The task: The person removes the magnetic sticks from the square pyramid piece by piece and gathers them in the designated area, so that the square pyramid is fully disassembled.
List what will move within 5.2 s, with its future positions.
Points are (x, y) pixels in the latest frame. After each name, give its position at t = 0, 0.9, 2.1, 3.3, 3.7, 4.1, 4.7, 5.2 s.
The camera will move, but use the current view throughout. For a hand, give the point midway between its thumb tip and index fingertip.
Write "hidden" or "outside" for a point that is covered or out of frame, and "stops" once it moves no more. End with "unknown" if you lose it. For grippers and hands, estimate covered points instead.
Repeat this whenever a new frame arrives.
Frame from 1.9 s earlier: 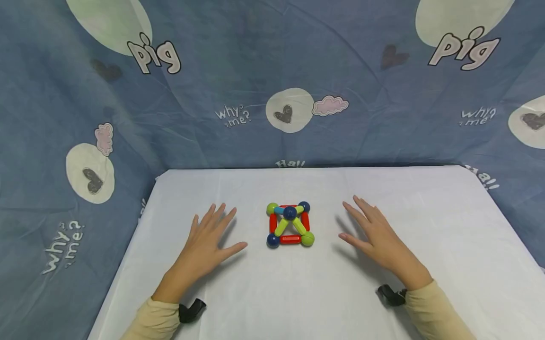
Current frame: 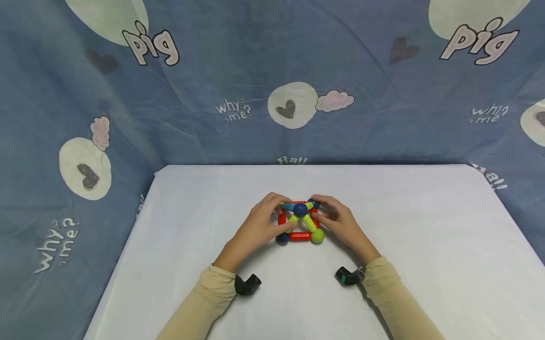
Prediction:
left hand: (287, 215) (298, 211) (296, 215) (295, 214) (295, 213) (290, 211) (291, 211) (295, 208)

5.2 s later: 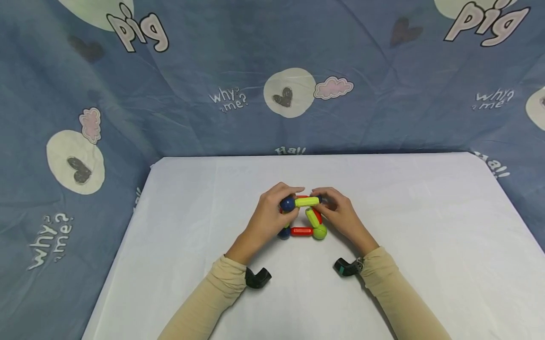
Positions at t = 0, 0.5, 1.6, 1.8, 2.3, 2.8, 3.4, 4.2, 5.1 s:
lime green magnetic stick: (307, 201) (302, 198) (287, 187) (283, 187) (276, 192) (271, 201) (272, 201) (270, 200) (262, 201)
square frame of red sticks and balls: (302, 216) (302, 216) (290, 217) stops
left hand: (292, 200) (293, 201) (284, 191) (280, 191) (266, 192) (264, 203) (268, 204) (267, 204) (260, 204)
right hand: (304, 200) (303, 198) (287, 207) (283, 205) (282, 203) (281, 203) (280, 203) (280, 204) (271, 204)

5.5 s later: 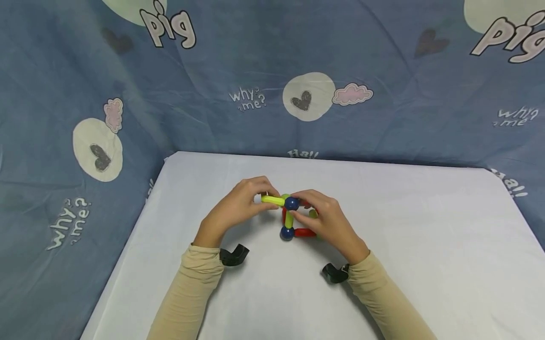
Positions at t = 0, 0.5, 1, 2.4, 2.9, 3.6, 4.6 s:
lime green magnetic stick: (273, 200) (273, 200) (275, 200) (249, 194) stops
dark blue magnetic ball: (291, 204) (290, 205) (293, 206) (291, 206) (291, 207) (292, 207) (317, 187)
left hand: (271, 204) (270, 203) (272, 203) (245, 196) (247, 193) (284, 222) (287, 225)
right hand: (282, 206) (282, 207) (284, 208) (282, 209) (282, 209) (281, 209) (305, 190)

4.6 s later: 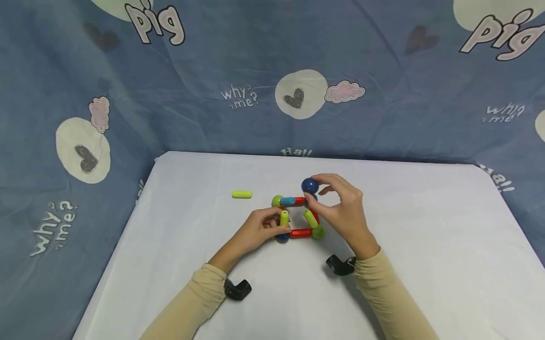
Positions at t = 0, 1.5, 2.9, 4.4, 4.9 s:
lime green magnetic stick: (284, 220) (284, 220) (284, 220) (273, 220) (270, 226)
dark blue magnetic ball: (310, 186) (330, 179) stops
right hand: (298, 189) (321, 179) (320, 179) (300, 222) (300, 221)

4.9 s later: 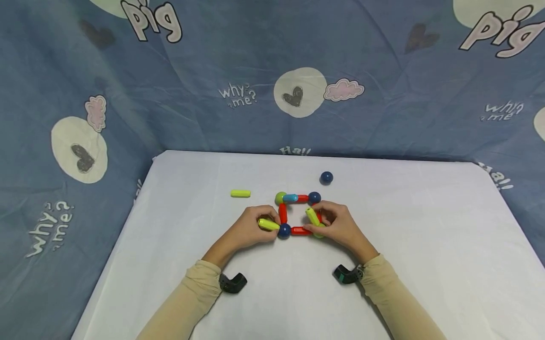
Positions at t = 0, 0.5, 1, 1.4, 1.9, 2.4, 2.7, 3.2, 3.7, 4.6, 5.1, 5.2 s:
lime green magnetic stick: (269, 225) (270, 223) (264, 220) (244, 203) (216, 192) stops
light blue magnetic stick: (290, 198) (290, 198) (290, 198) (290, 198) (290, 198) (290, 198) (290, 198) (290, 198) (290, 198) (282, 197) (276, 198) (273, 200)
square frame of red sticks and balls: (301, 215) (301, 215) (301, 215) (300, 215) (300, 215) (300, 215) (300, 215) (300, 215) (300, 215) (300, 222) (298, 230) (298, 231)
left hand: (271, 228) (271, 227) (266, 222) (246, 205) (217, 192) (217, 192) (218, 192) (218, 190) (270, 209) (277, 211) (274, 210) (271, 210)
right hand: (299, 220) (300, 219) (300, 219) (300, 219) (300, 219) (300, 219) (299, 219) (300, 219) (301, 219) (311, 199) (303, 209) (302, 210)

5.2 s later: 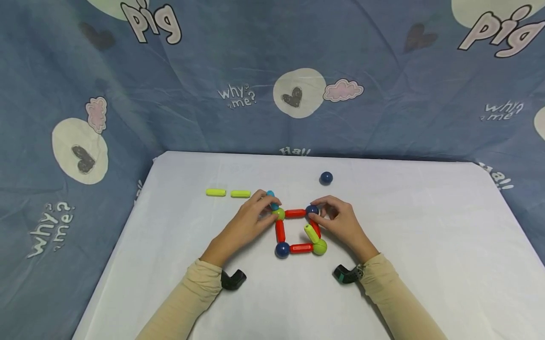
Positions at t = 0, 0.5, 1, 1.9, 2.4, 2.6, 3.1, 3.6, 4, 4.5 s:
light blue magnetic stick: (272, 200) (264, 216) (264, 217) (263, 200) (268, 196) stops
left hand: (271, 210) (265, 215) (264, 217) (264, 201) (269, 196) (270, 195) (255, 193) stops

